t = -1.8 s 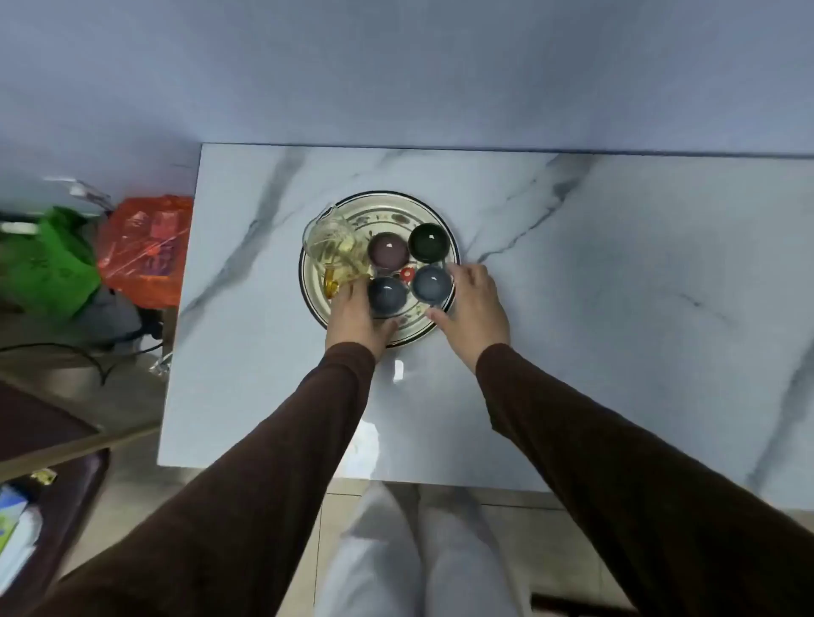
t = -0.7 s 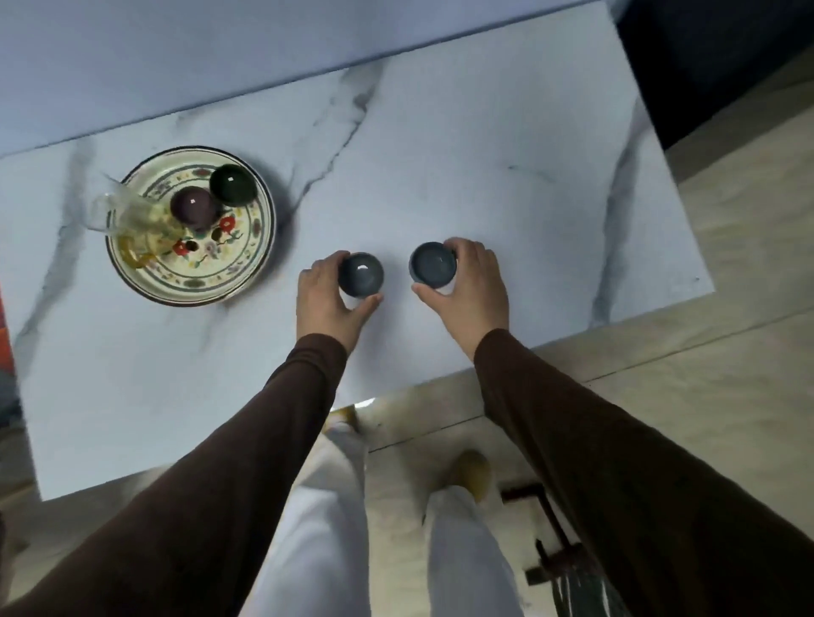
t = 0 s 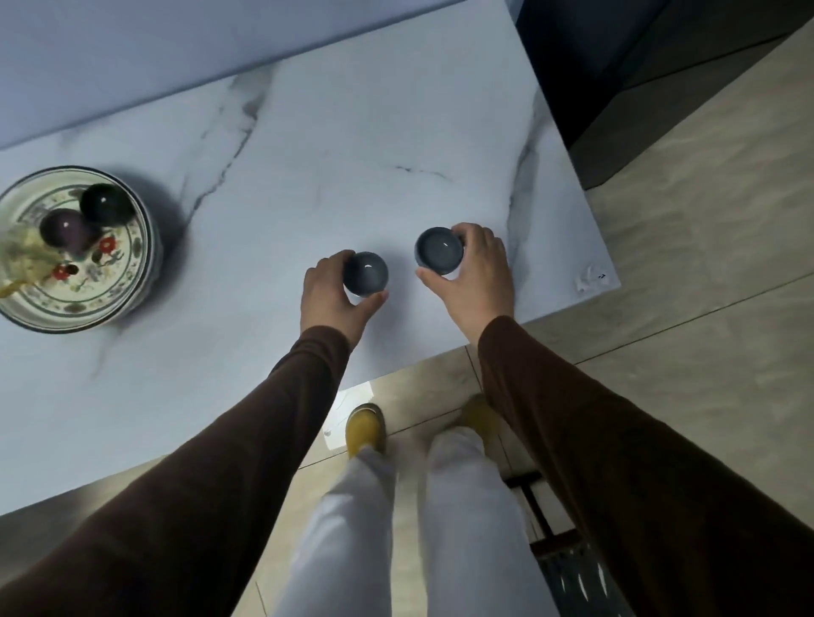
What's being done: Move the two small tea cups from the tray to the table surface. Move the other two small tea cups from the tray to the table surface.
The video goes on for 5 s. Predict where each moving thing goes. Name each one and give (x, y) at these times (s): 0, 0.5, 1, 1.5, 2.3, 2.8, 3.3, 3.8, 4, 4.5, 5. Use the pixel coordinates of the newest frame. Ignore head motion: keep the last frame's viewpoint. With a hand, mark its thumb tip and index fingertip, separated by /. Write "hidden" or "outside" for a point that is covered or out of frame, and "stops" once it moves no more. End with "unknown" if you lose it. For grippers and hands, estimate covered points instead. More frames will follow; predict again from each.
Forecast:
blue-gray tea cup: (365, 274) (409, 221) (413, 174) stops
blue-gray tea cup: (439, 251) (481, 186) (470, 156) (462, 150) stops
mauve tea cup: (66, 230) (66, 230) (66, 230) (66, 230) (66, 230) (66, 230) (66, 230) (65, 229) (65, 229) (67, 229) (98, 231)
dark green tea cup: (106, 205) (106, 205) (106, 205) (106, 205) (106, 205) (106, 205) (106, 205) (105, 204) (107, 204) (114, 190) (166, 213)
left hand: (383, 292)/(356, 258) (426, 239)/(396, 209) (425, 189)/(399, 162) (426, 185)/(403, 157) (338, 233)/(314, 201) (202, 276)/(170, 248) (90, 253)/(52, 252) (87, 225)/(59, 253) (84, 224)/(59, 252) (82, 210)/(56, 254) (115, 234)/(75, 242)
right hand: (420, 268)/(453, 236) (469, 203)/(492, 169) (462, 172)/(476, 137) (457, 166)/(468, 133) (398, 187)/(398, 157) (254, 235)/(257, 207) (119, 227)/(134, 194) (105, 230)/(102, 179) (101, 227)/(103, 183) (99, 213)/(120, 173) (145, 234)/(175, 194)

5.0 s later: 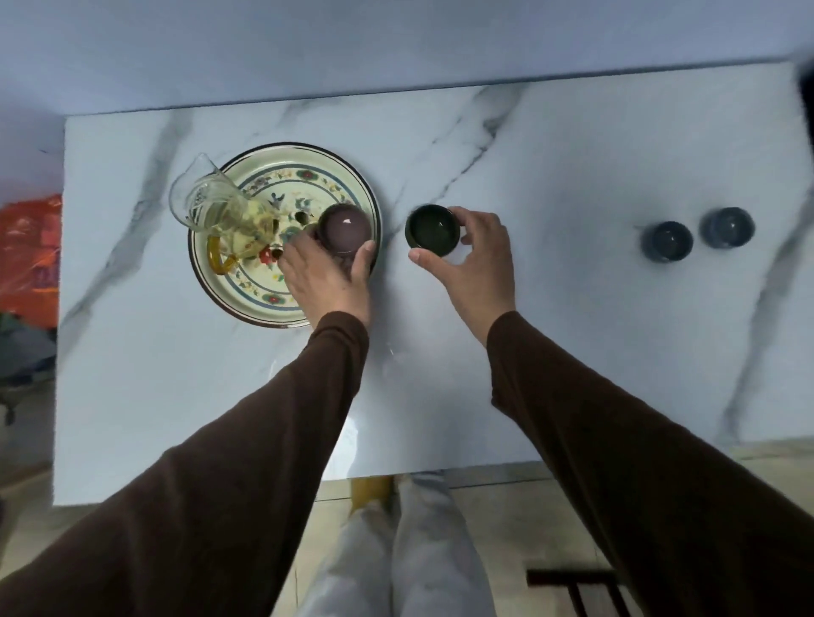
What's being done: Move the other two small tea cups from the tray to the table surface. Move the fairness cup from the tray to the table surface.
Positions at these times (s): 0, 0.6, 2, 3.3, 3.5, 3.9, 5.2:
mauve tea cup: (345, 229) (562, 350) (691, 303) stops
dark green tea cup: (432, 230) (651, 372) (744, 290) (738, 284) stops
glass fairness cup with amber handle: (221, 212) (221, 212) (221, 212) (221, 212) (221, 212) (221, 212) (240, 220)
left hand: (366, 238)/(312, 233) (579, 377)/(532, 337) (703, 325)/(668, 290) (490, 408)/(474, 370) (425, 413)/(411, 378) (283, 390)/(274, 357) (194, 279)/(189, 246)
right hand: (411, 250)/(446, 212) (631, 393)/(670, 357) (741, 309)/(759, 274) (566, 395)/(563, 364) (499, 395)/(495, 369) (359, 358)/(358, 337) (231, 251)/(212, 259)

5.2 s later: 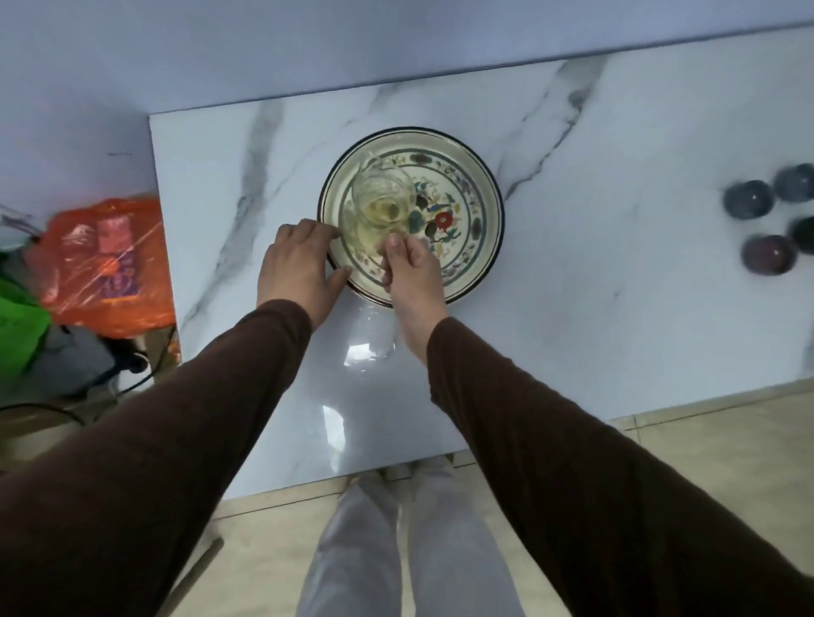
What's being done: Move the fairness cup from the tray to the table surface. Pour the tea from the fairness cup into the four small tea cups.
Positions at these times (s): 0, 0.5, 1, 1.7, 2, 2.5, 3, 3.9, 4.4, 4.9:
glass fairness cup with amber handle: (382, 207) (598, 281) outside outside outside outside outside outside outside outside
left hand: (346, 269)/(335, 237) (511, 311)/(507, 267) (731, 398)/(729, 356) (792, 281)/(780, 242) (806, 262)/(787, 226) outside/(799, 191) (776, 218)/(755, 174) (760, 218)/(742, 181) stops
right hand: (391, 237)/(376, 247) (622, 324)/(601, 341) outside outside outside outside outside outside outside outside

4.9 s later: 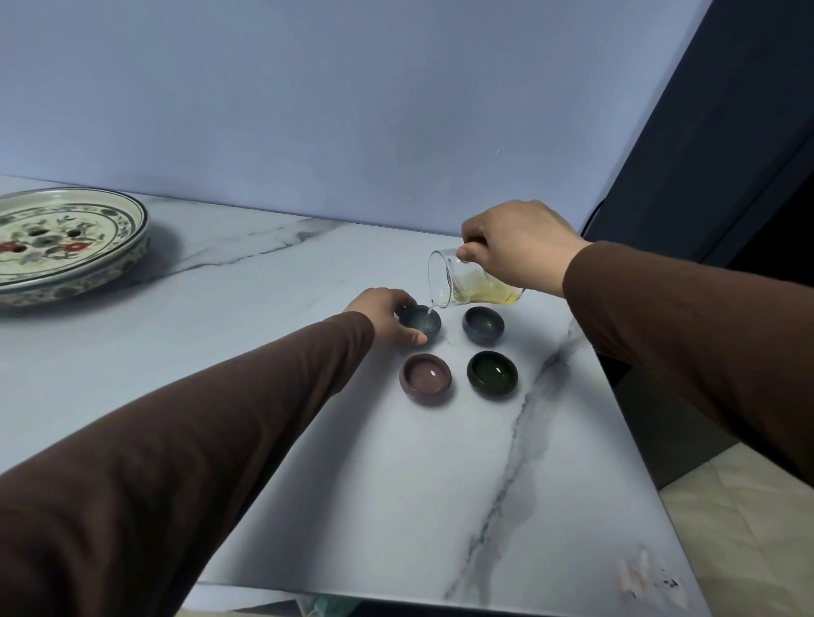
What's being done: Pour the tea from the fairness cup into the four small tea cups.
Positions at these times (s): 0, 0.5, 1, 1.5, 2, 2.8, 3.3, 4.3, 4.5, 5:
glass fairness cup with amber handle: (472, 280) (475, 271) (484, 280) (498, 315) (486, 346) (476, 336) (476, 333) (560, 299) (555, 293) (535, 286)
left hand: (424, 339)/(414, 309) (424, 337)/(414, 308) (425, 337)/(415, 306) (421, 366)/(407, 330) (433, 400)/(418, 353) (434, 400)/(420, 356) (433, 400)/(419, 356) (465, 329)/(447, 290) (486, 337)/(464, 295) (490, 337)/(480, 307)
right hand: (458, 245)/(477, 255) (459, 235)/(481, 245) (486, 237)/(495, 255) (510, 263)/(508, 286) (479, 303)/(497, 318) (470, 292)/(500, 305) (468, 286)/(497, 296) (584, 252)/(584, 279) (568, 253)/(570, 272) (538, 248)/(551, 259)

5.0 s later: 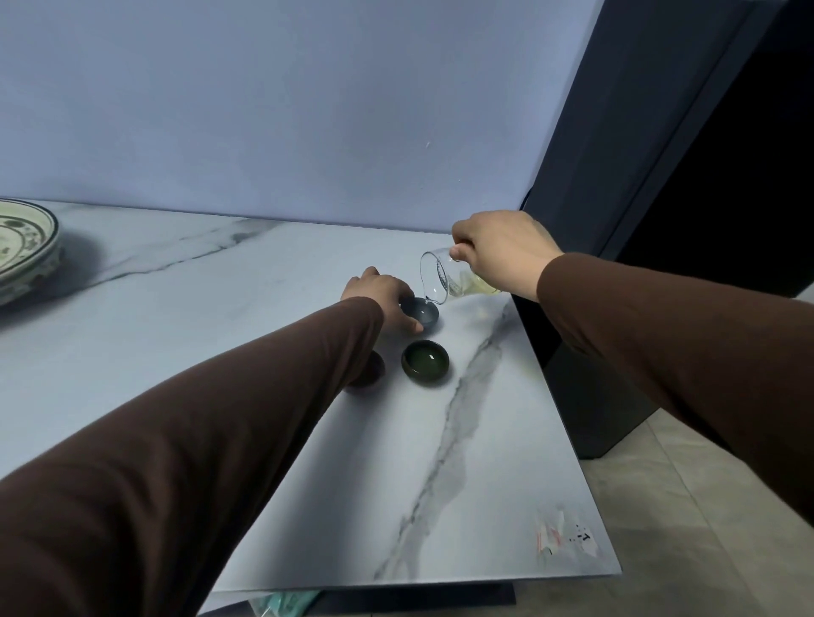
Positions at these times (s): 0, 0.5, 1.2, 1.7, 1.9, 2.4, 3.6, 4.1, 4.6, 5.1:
glass fairness cup with amber handle: (457, 275) (447, 269) (443, 262) (477, 291) (482, 296) (471, 326) (450, 303) (450, 303) (449, 302) (458, 309)
left hand: (423, 326)/(414, 298) (423, 326)/(414, 299) (424, 327)/(413, 299) (422, 326)/(410, 284) (416, 318)/(407, 282) (434, 383)/(418, 339) (428, 378)/(420, 341) stops
right hand: (456, 238)/(468, 248) (446, 233)/(465, 242) (441, 227)/(461, 235) (492, 252)/(490, 273) (500, 256)/(500, 279) (478, 291)/(492, 302) (462, 307)/(467, 312) (467, 307)/(468, 310) (453, 306)/(460, 300) (460, 317)/(475, 312)

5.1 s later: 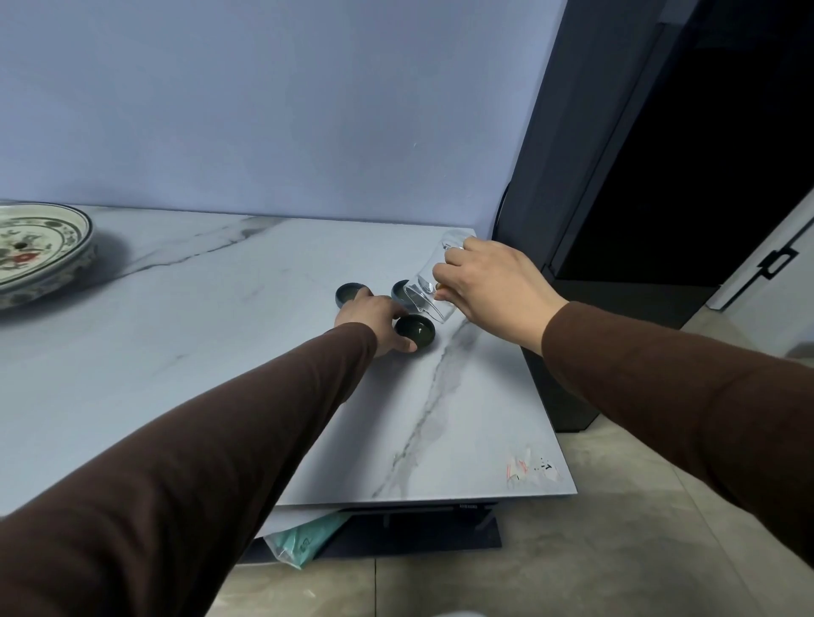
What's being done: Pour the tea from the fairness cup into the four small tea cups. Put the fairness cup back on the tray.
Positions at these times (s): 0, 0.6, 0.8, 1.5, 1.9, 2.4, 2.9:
glass fairness cup with amber handle: (436, 279) (464, 288) (447, 277) (380, 260) (325, 148) outside outside
left hand: (416, 345)/(408, 314) (397, 331)/(390, 293) (367, 318)/(366, 287) (321, 294)/(320, 279) (235, 213)/(236, 201) outside outside
right hand: (437, 285)/(450, 281) (471, 257)/(490, 277) (464, 245)/(477, 273) (405, 232)/(416, 254) (366, 120)/(382, 149) outside outside

